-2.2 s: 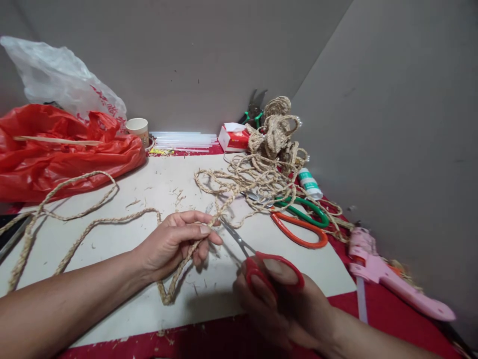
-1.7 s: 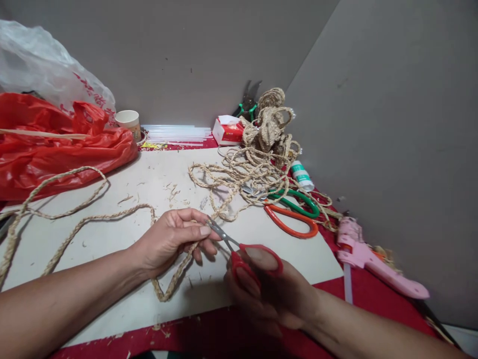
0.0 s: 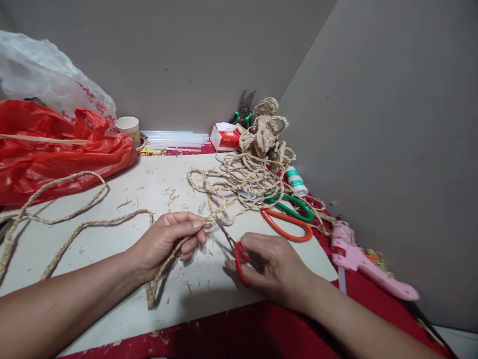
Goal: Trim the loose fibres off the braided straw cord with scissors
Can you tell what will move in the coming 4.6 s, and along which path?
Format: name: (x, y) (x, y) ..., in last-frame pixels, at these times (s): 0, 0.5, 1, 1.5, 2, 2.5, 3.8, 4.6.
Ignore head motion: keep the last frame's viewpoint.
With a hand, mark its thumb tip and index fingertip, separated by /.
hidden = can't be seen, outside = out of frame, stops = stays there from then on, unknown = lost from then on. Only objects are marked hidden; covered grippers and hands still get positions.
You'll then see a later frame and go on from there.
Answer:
braided straw cord: (205, 223) (205, 225) (207, 231) (210, 232) (211, 232) (212, 233) (205, 230) (201, 230)
left hand: (206, 224)/(207, 230) (205, 228)/(206, 234) (210, 230)/(207, 239) (211, 233)/(207, 241) (212, 233)/(207, 239) (213, 234)/(208, 241) (208, 229)/(206, 230) (209, 236)/(203, 227)
right hand: (232, 261)/(251, 270) (238, 257)/(255, 265) (233, 261)/(247, 262) (240, 256)/(253, 258) (245, 261)/(263, 273) (243, 262)/(266, 273) (239, 253)/(256, 269) (241, 257)/(264, 269)

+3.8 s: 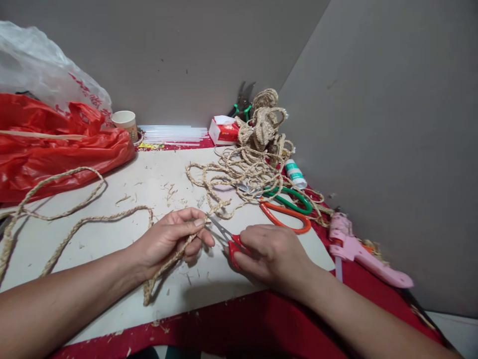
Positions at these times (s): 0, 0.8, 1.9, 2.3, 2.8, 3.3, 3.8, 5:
small red-handled scissors: (232, 241) (236, 241) (232, 247) (231, 251) (247, 231) (243, 235) (245, 235) (243, 253)
braided straw cord: (203, 223) (200, 224) (204, 229) (205, 230) (203, 226) (208, 223) (213, 232) (208, 217)
left hand: (207, 223)/(205, 223) (208, 230)/(201, 221) (206, 228)/(207, 232) (206, 230)/(208, 238) (202, 228)/(208, 225) (209, 224)/(212, 230) (212, 236)/(215, 235) (210, 223)/(209, 217)
right hand: (237, 245)/(255, 261) (240, 249)/(262, 260) (240, 255)/(249, 259) (241, 255)/(256, 269) (237, 243)/(263, 257) (230, 251)/(222, 249) (232, 252)/(223, 249) (253, 249)/(262, 300)

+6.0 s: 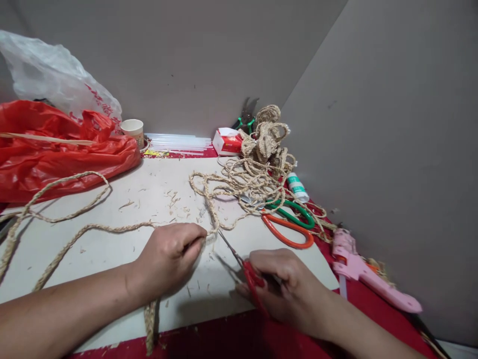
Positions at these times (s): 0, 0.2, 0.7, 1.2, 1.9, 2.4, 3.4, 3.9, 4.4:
small red-handled scissors: (245, 266) (246, 262) (241, 263) (242, 260) (237, 268) (239, 268) (241, 268) (240, 275) (241, 275)
braided straw cord: (209, 234) (211, 236) (211, 238) (214, 240) (215, 243) (215, 242) (212, 241) (214, 248) (214, 256)
left hand: (200, 241)/(206, 243) (201, 243)/(206, 244) (204, 244)/(206, 248) (205, 248)/(202, 253) (202, 252)/(197, 259) (204, 252)/(197, 262) (198, 249)/(203, 253) (209, 263)/(213, 260) (202, 261)/(202, 264)
right hand: (240, 286)/(269, 295) (248, 276)/(272, 285) (247, 276)/(261, 283) (247, 274)/(262, 279) (249, 284)/(264, 296) (248, 286)/(275, 293) (239, 284)/(270, 287) (241, 290)/(270, 295) (237, 285)/(271, 291)

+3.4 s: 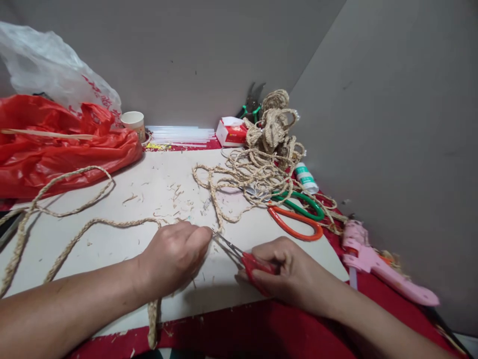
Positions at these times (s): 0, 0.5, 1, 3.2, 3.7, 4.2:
small red-handled scissors: (245, 259) (245, 266) (245, 266) (280, 236) (293, 240) (285, 225)
braided straw cord: (215, 233) (218, 239) (217, 247) (256, 285) stops
left hand: (201, 241)/(207, 245) (213, 254)/(217, 252) (206, 253)/(206, 256) unknown
right hand: (243, 275)/(275, 278) (245, 281)/(275, 286) (241, 276)/(277, 282) (263, 248)/(267, 263) (286, 252)/(274, 264) (280, 225)/(261, 244)

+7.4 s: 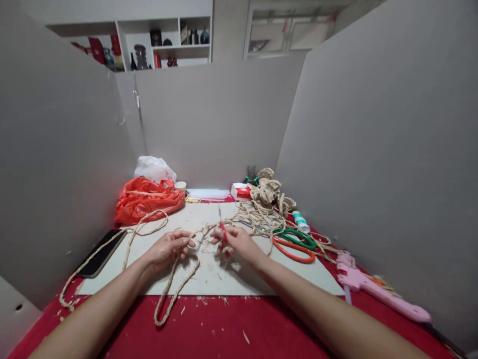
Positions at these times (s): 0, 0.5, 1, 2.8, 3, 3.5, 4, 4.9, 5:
small red-handled scissors: (223, 228) (229, 228) (255, 196) (234, 202) (234, 205) (237, 216) (229, 222) (255, 223) (249, 227)
braided straw cord: (202, 234) (219, 247) (198, 205) (217, 221) (217, 224) (220, 239) (209, 249) (213, 241) (211, 241)
left hand: (192, 241)/(193, 237) (214, 262)/(216, 258) (162, 209)/(161, 201) (173, 335)/(175, 348) outside/(244, 321) (219, 295)/(214, 264) (165, 308)/(157, 305) (204, 259)/(206, 257) (206, 256)/(208, 254)
right hand: (214, 229)/(217, 239) (222, 229)/(221, 237) (243, 197)/(246, 199) (224, 202)/(229, 208) (226, 205)/(229, 211) (227, 215)/(231, 222) (219, 224)/(224, 229) (250, 230)/(255, 233) (243, 238)/(245, 238)

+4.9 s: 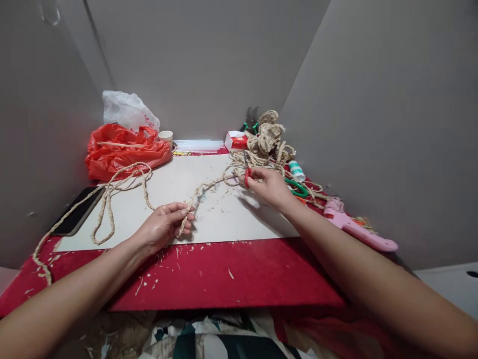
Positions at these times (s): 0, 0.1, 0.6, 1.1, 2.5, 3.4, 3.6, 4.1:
small red-handled scissors: (247, 172) (240, 176) (216, 221) (214, 224) (221, 211) (218, 217) stops
left hand: (189, 213)/(190, 210) (191, 210)/(193, 207) (197, 201)/(200, 201) (196, 202)/(200, 200) (192, 204)/(198, 201) (198, 208)/(195, 202) stops
right hand: (240, 179)/(245, 182) (233, 188)/(235, 187) (213, 230)/(222, 249) (214, 230)/(225, 252) (223, 211)/(241, 234) (222, 217)/(238, 240) (223, 215)/(238, 239) (222, 214)/(240, 232)

